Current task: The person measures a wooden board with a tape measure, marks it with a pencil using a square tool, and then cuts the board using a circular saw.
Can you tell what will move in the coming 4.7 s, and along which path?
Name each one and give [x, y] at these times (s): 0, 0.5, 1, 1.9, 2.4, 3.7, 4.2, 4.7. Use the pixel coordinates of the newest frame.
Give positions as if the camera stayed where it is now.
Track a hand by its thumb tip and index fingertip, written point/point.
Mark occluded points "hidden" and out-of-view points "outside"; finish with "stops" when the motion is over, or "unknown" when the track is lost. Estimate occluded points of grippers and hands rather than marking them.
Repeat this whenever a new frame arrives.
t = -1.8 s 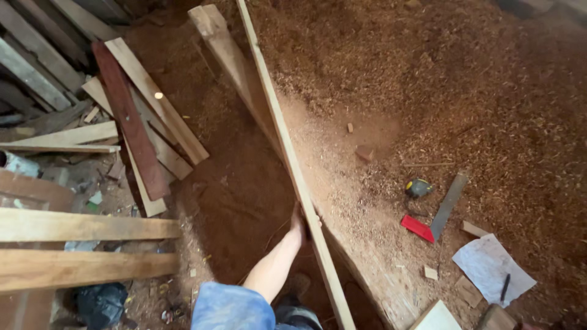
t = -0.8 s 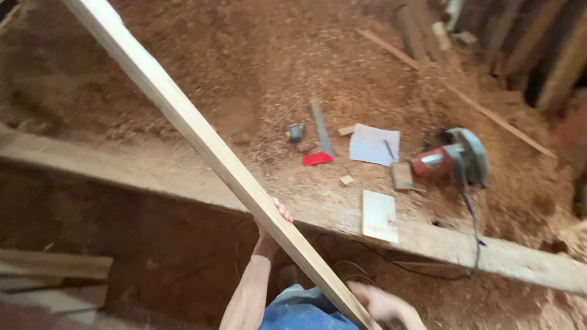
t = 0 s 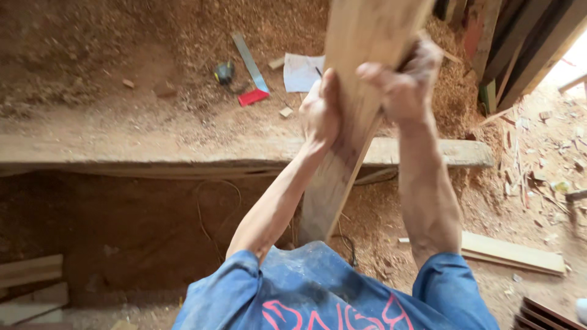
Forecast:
long pale wooden board: [358, 92] [382, 115] [378, 159] [365, 196] [377, 181] [354, 122] [366, 165] [350, 182]
red and grey circular saw: [353, 79] [353, 79] [353, 79] [353, 79] [353, 79] [446, 137] [519, 233] [480, 271]
left hand: [324, 73]/[335, 77] [353, 98]/[349, 122] [326, 170]/[317, 184] [293, 224]/[287, 213] [315, 177]/[300, 177] [307, 115]/[288, 123] [342, 155]/[327, 165] [338, 174]/[314, 176]
right hand: [369, 67]/[377, 44] [467, 87]/[477, 40] [451, 144]/[429, 99] [374, 188]/[370, 191] [400, 172]/[400, 201] [435, 141]/[437, 139] [465, 270]/[483, 275] [439, 308]/[451, 311]

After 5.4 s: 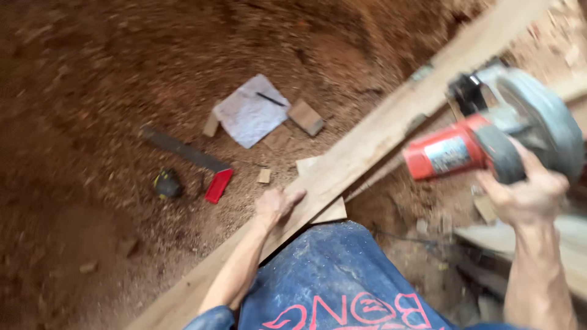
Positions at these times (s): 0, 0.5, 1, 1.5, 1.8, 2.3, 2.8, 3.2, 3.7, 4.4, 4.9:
long pale wooden board: [316, 185] [301, 196] [319, 186] [322, 190] [330, 197] [336, 185] [335, 179] [327, 189] [322, 189] [323, 219] [307, 211]
red and grey circular saw: [500, 133] [312, 10] [314, 40] [301, 66] stops
small pale flat wood piece: [328, 209] [328, 209] [328, 209] [328, 209] [319, 165] [315, 178] stops
left hand: [304, 192]/[283, 194] [308, 191]/[286, 189] [309, 193]/[286, 190] [313, 184]/[291, 189] [322, 181]/[303, 193] [319, 183]/[285, 182] [325, 214]/[301, 182] [312, 237]/[303, 197] [310, 236]/[307, 197] [317, 253]/[319, 213] [334, 224]/[324, 199]
right hand: [487, 172]/[507, 143] [317, 35]/[301, 22] [325, 77]/[325, 47] [359, 212]/[360, 209] [361, 204]/[359, 200] [385, 173]/[395, 170] [394, 167]/[401, 169] [398, 199]/[397, 206] [586, 94]/outside [403, 153]/[405, 149] [382, 162]/[384, 155]

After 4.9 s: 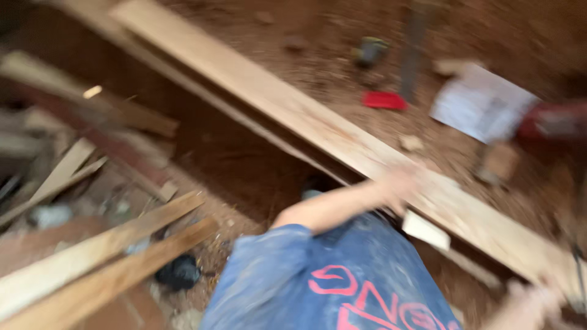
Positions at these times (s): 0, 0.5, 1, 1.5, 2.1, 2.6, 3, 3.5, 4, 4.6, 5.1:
long pale wooden board: [404, 179] [516, 213] [519, 248] [513, 244] [497, 234] [467, 207] [446, 176] stops
grey and yellow tape measure: [370, 51] [370, 51] [370, 51] [370, 51] [370, 51] [370, 51] [370, 51] [370, 51] [394, 40] [369, 142] [339, 182]
thin grey pencil: [568, 139] [568, 139] [568, 139] [568, 139] [568, 139] [568, 139] [435, 91] [488, 143] hidden hidden hidden
left hand: [400, 212]/[424, 192] [382, 173]/[428, 151] [401, 200]/[444, 199] [418, 220]/[460, 211] [369, 198]/[415, 187] [380, 207]/[419, 180] [345, 174]/[340, 161] [341, 106]/[337, 100] [389, 59]/[393, 19] [380, 159]/[366, 124] [339, 160]/[340, 163]
right hand: [499, 240]/[505, 239] [546, 261]/[552, 265] [504, 275]/[489, 269] [456, 232]/[446, 225] [492, 259]/[486, 254] [506, 216]/[516, 217] [409, 103]/[420, 101] [448, 160]/[447, 158] [431, 254]/[433, 256] [379, 159]/[385, 162] [349, 167]/[356, 176]

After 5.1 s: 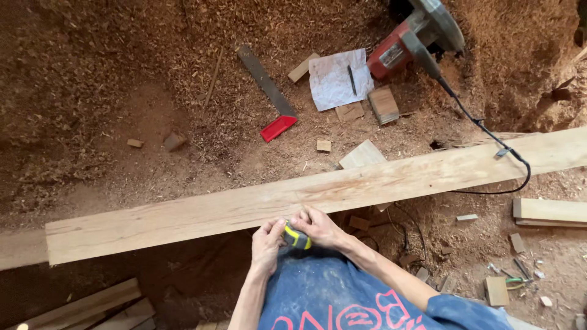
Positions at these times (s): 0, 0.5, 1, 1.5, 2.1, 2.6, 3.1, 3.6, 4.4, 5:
grey and yellow tape measure: [296, 237] [313, 231] [357, 219] [314, 214] [293, 214] [334, 203] [368, 201] [410, 190] [416, 194] [410, 194]
left hand: [282, 222]/[285, 221] [304, 225]/[299, 232] [133, 231]/[135, 235] [186, 259]/[193, 258] [194, 273]/[200, 269] [245, 221]/[239, 217] [298, 209]/[293, 208] [314, 206]/[310, 204] [329, 197]/[324, 193] [331, 194]/[328, 191]
right hand: [293, 222]/[303, 223] [312, 243]/[319, 223] [349, 217]/[348, 215] [308, 216]/[310, 211] [283, 215]/[289, 213] [332, 204]/[335, 201] [357, 205]/[355, 194] [403, 192]/[400, 184] [393, 195]/[382, 199] [353, 200]/[353, 196]

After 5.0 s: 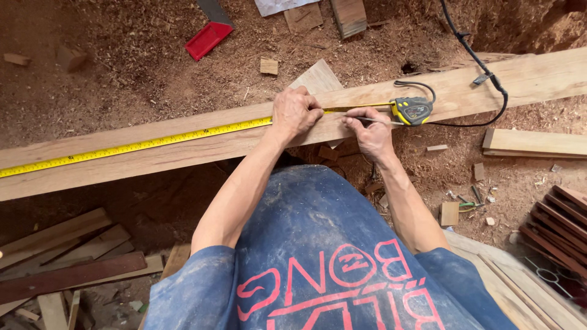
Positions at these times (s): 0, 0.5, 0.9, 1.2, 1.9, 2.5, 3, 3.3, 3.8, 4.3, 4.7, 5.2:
grey and yellow tape measure: [412, 111] [411, 113] [412, 113] [413, 114] [386, 115] [392, 114] [392, 112] [392, 108] [415, 119] [414, 119] [416, 117] hidden
thin grey pencil: [376, 120] [370, 117] [369, 119] [369, 120] [392, 133] [392, 133] [391, 130] [391, 131] [392, 133] [372, 138] [374, 130] [373, 128]
left hand: [321, 112]/[318, 109] [322, 115]/[318, 111] [325, 119]/[319, 113] [326, 118]/[320, 111] [319, 133]/[315, 123] [321, 122]/[313, 118] [322, 119]/[312, 115] [319, 114]/[323, 107] [329, 117]/[322, 113] stops
right hand: [346, 119]/[346, 114] [346, 117]/[348, 112] [342, 118]/[344, 116] [342, 118]/[345, 114] [374, 117]/[379, 114] [387, 120]/[394, 118] [386, 117]/[393, 115] [376, 110]/[386, 110] [357, 126]/[354, 118] [348, 124]/[348, 120] stops

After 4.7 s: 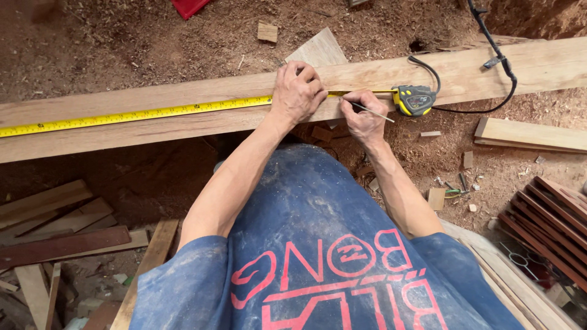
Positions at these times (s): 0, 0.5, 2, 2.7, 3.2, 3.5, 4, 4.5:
grey and yellow tape measure: [415, 100] hidden [401, 95] [393, 105] [268, 81] [253, 56] [243, 84] [243, 84]
thin grey pencil: [371, 111] [370, 110] [409, 100] [337, 91] [286, 84] [255, 80] [303, 172] [350, 185]
try square with red handle: [190, 7] [190, 7] [190, 7] [190, 7] [190, 7] [190, 7] outside outside
right hand: [343, 99]/[346, 99] [343, 99]/[344, 97] [399, 83]/[399, 81] [380, 103]/[395, 96] [258, 91]/[271, 71] [242, 64]/[256, 33] [295, 142]/[296, 140] [356, 162]/[353, 147]

